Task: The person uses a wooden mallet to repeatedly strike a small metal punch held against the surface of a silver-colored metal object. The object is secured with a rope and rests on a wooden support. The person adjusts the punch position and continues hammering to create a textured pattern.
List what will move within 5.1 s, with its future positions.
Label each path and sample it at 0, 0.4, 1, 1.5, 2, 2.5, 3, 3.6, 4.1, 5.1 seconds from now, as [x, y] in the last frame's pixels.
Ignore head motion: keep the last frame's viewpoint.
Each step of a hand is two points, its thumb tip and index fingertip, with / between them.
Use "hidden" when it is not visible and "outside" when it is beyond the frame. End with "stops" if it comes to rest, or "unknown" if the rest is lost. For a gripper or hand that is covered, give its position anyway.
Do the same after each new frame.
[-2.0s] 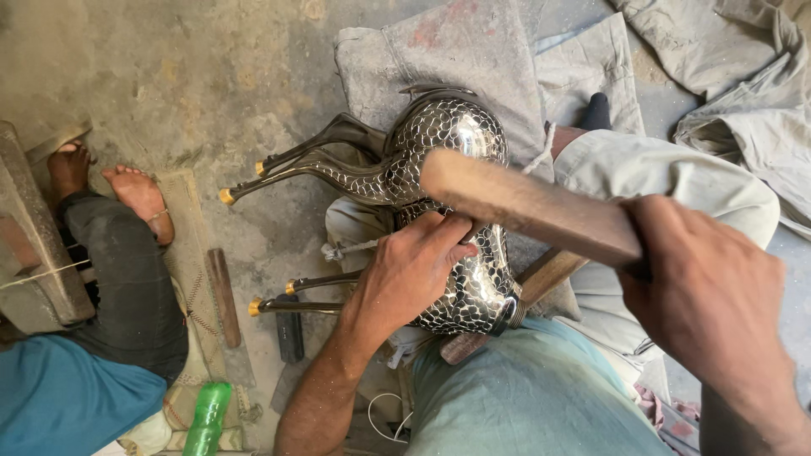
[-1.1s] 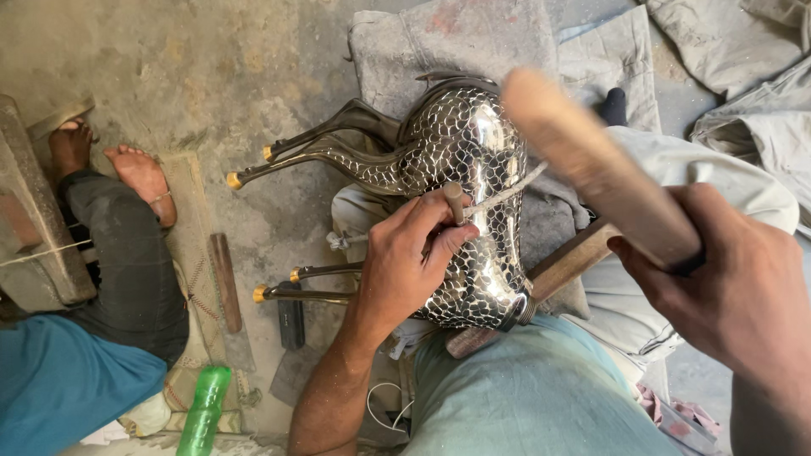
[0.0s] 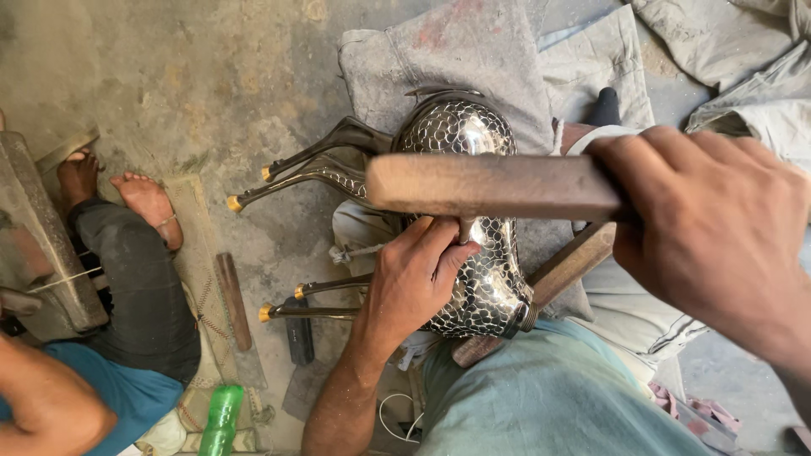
wooden mallet stick: [532, 187] [532, 193] [556, 205] [573, 114] [491, 201] [454, 108] [484, 184] [471, 184] [466, 199] [471, 203]
small metal punch: [465, 229] [465, 230] [472, 232] [430, 226] [428, 225] [426, 225] [435, 240] [430, 241] [433, 244] [440, 249]
left hand: [476, 247]/[464, 221] [476, 247]/[465, 223] [476, 250]/[466, 222] [452, 239]/[430, 230] [454, 244]/[435, 236] [448, 241]/[429, 237] [450, 247]/[435, 242] [450, 246]/[432, 240] [447, 247]/[432, 235] [452, 255]/[441, 243]
right hand: [613, 208]/[606, 160] [624, 226]/[623, 168] [641, 246]/[645, 187] [591, 217]/[609, 127] [578, 184]/[535, 135] [556, 161]/[533, 109] [574, 156]/[539, 128] [562, 171]/[523, 119] [568, 185]/[538, 133] [571, 198]/[543, 145]

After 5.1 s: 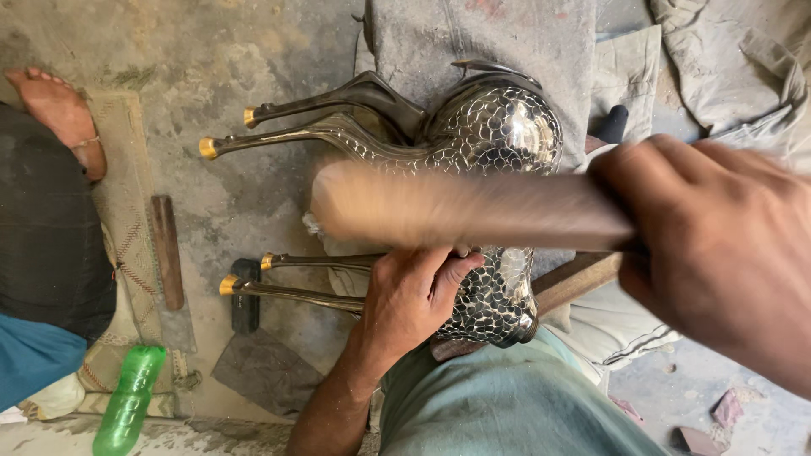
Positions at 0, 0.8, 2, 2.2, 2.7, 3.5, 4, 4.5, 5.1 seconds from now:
wooden mallet stick: [513, 210] [531, 222] [586, 224] [561, 197] [568, 226] [543, 203] [507, 180] [546, 226] [543, 210]
small metal punch: [463, 252] [464, 257] [471, 267] [467, 257] [468, 270] [465, 260] [463, 262] [463, 267] [469, 262]
left hand: [477, 263]/[464, 246] [471, 267]/[465, 250] [489, 280]/[471, 259] [488, 281]/[468, 264] [486, 281]/[470, 261] [482, 281]/[469, 257] [478, 281]/[470, 258] [479, 285]/[472, 262] [483, 283]/[465, 263]
right hand: [629, 230]/[619, 167] [645, 239]/[626, 181] [655, 238]/[649, 195] [635, 242]/[644, 203] [635, 234]/[623, 201] [620, 247]/[623, 210] [621, 256]/[613, 218] [656, 258]/[665, 224] [662, 279]/[662, 218]

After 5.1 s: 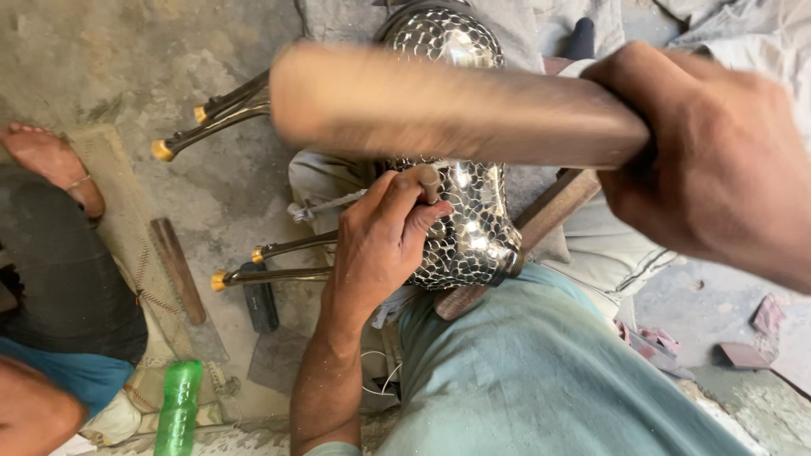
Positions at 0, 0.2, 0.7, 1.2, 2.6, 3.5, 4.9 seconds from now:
wooden mallet stick: [488, 114] [529, 137] [535, 105] [470, 74] [358, 119] [360, 131] [482, 124]
small metal punch: [431, 189] [417, 197] [369, 189] [363, 185] [384, 189] [385, 189] [374, 192]
left hand: [449, 207]/[428, 191] [432, 203]/[416, 189] [404, 202]/[383, 184] [398, 192]/[378, 180] [405, 193]/[391, 191] [407, 194]/[391, 189] [390, 198]/[378, 196]
right hand: [621, 153]/[604, 86] [642, 144]/[615, 83] [619, 128]/[607, 74] [529, 105]/[529, 40] [480, 88]/[449, 30] [498, 97]/[458, 52] [580, 113]/[553, 56]

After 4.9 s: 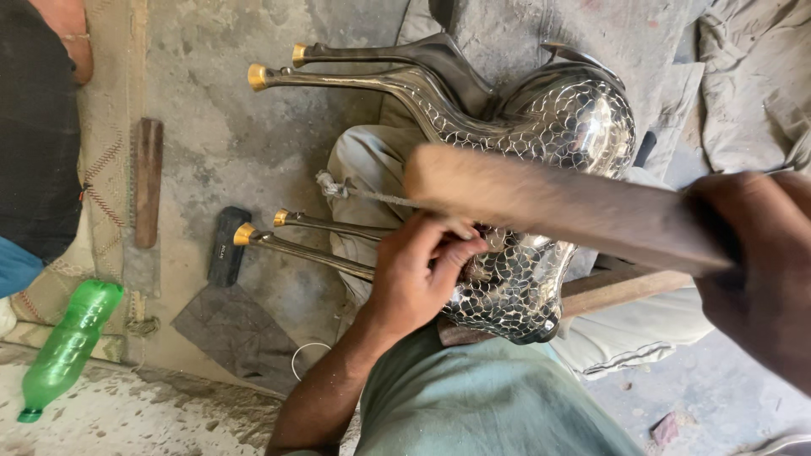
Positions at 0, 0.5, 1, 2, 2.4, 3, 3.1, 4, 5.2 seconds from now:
wooden mallet stick: [589, 213] [666, 282] [531, 325] [667, 302] [678, 273] [640, 300] [645, 307] [663, 309] [655, 324]
small metal punch: [461, 229] [468, 207] [494, 186] [407, 253] [482, 290] [546, 297] [549, 300] [548, 306] [559, 314]
patterned metal deer figure: [526, 209] [526, 209] [529, 224] [510, 233] stops
left hand: [476, 242]/[464, 234] [478, 233]/[469, 201] [488, 214]/[487, 180] [445, 278]/[422, 248] [503, 304]/[485, 274] [541, 317]/[558, 285] [544, 317]/[557, 285] [541, 320]/[558, 295] [534, 320]/[577, 299]
right hand: [691, 251]/[699, 193] [605, 348]/[617, 317] [530, 401]/[540, 345] [609, 363]/[625, 336] [631, 336]/[648, 314] [651, 349]/[683, 315] [656, 352]/[686, 318] [675, 349]/[705, 306] [651, 361]/[672, 330]

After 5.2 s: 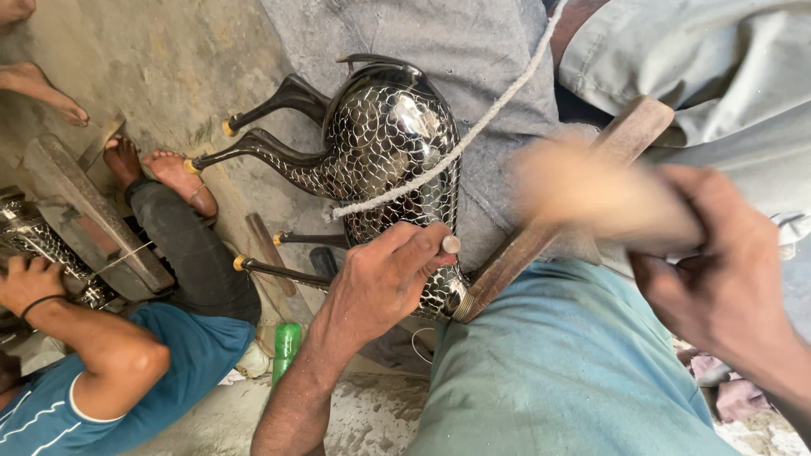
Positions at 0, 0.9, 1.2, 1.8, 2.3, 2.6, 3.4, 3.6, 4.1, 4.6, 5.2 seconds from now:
wooden mallet stick: [615, 200] [623, 222] [616, 195] [555, 222] [582, 233] [631, 196] [598, 219] [571, 225] [560, 234] [579, 203] [602, 238]
small metal punch: [450, 246] [459, 245] [387, 248] [387, 249] [388, 250] [438, 245] [422, 252] [424, 253] [427, 255] [431, 257] hidden
left hand: [439, 260]/[449, 225] [432, 262]/[454, 227] [416, 252]/[399, 237] [433, 261]/[424, 234] [422, 257]/[409, 236] [450, 258]/[437, 228] [445, 255]/[427, 239] [440, 259]/[430, 246] [440, 264]/[429, 236] [455, 258]/[436, 247] [449, 260]/[445, 233]
right hand: [634, 248]/[635, 199] [615, 265]/[628, 207] [648, 248]/[657, 198] [637, 244]/[613, 185] [645, 248]/[630, 187] [652, 256]/[674, 188] [617, 246]/[623, 158] [635, 247]/[629, 154] [642, 244]/[630, 179] [654, 242]/[656, 170] [643, 259]/[645, 191]

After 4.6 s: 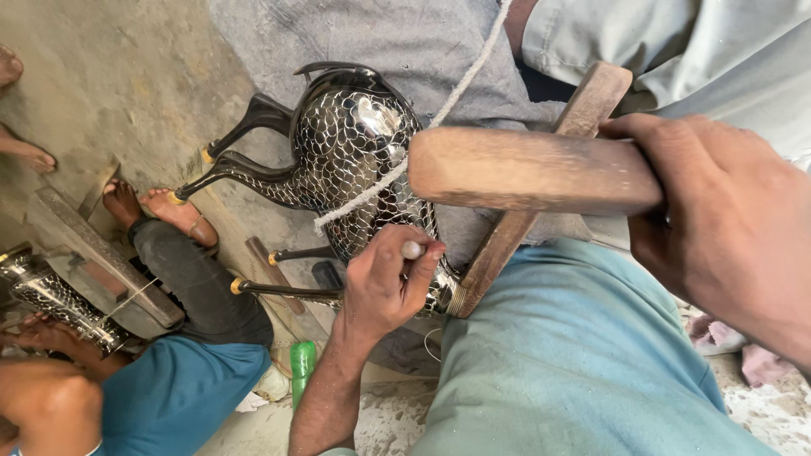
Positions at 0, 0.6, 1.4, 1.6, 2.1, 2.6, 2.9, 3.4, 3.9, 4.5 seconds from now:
wooden mallet stick: [551, 174] [579, 205] [556, 196] [568, 195] [568, 199] [566, 195] [586, 155] [572, 181] [579, 198] [594, 120]
left hand: [439, 249]/[416, 240] [435, 252]/[423, 225] [442, 244]/[427, 226] [440, 247]/[426, 228] [442, 247]/[426, 229] [444, 247]/[426, 229] [441, 249]/[424, 228] [441, 248]/[423, 230] [428, 249]/[409, 237] [441, 255]/[425, 236]
right hand: [635, 202]/[622, 126] [626, 221]/[613, 150] [611, 207]/[603, 164] [617, 195]/[597, 147] [618, 205]/[601, 159] [612, 209]/[595, 152] [618, 211]/[598, 156] [615, 206]/[600, 141] [663, 211]/[631, 159] [588, 210]/[567, 135]

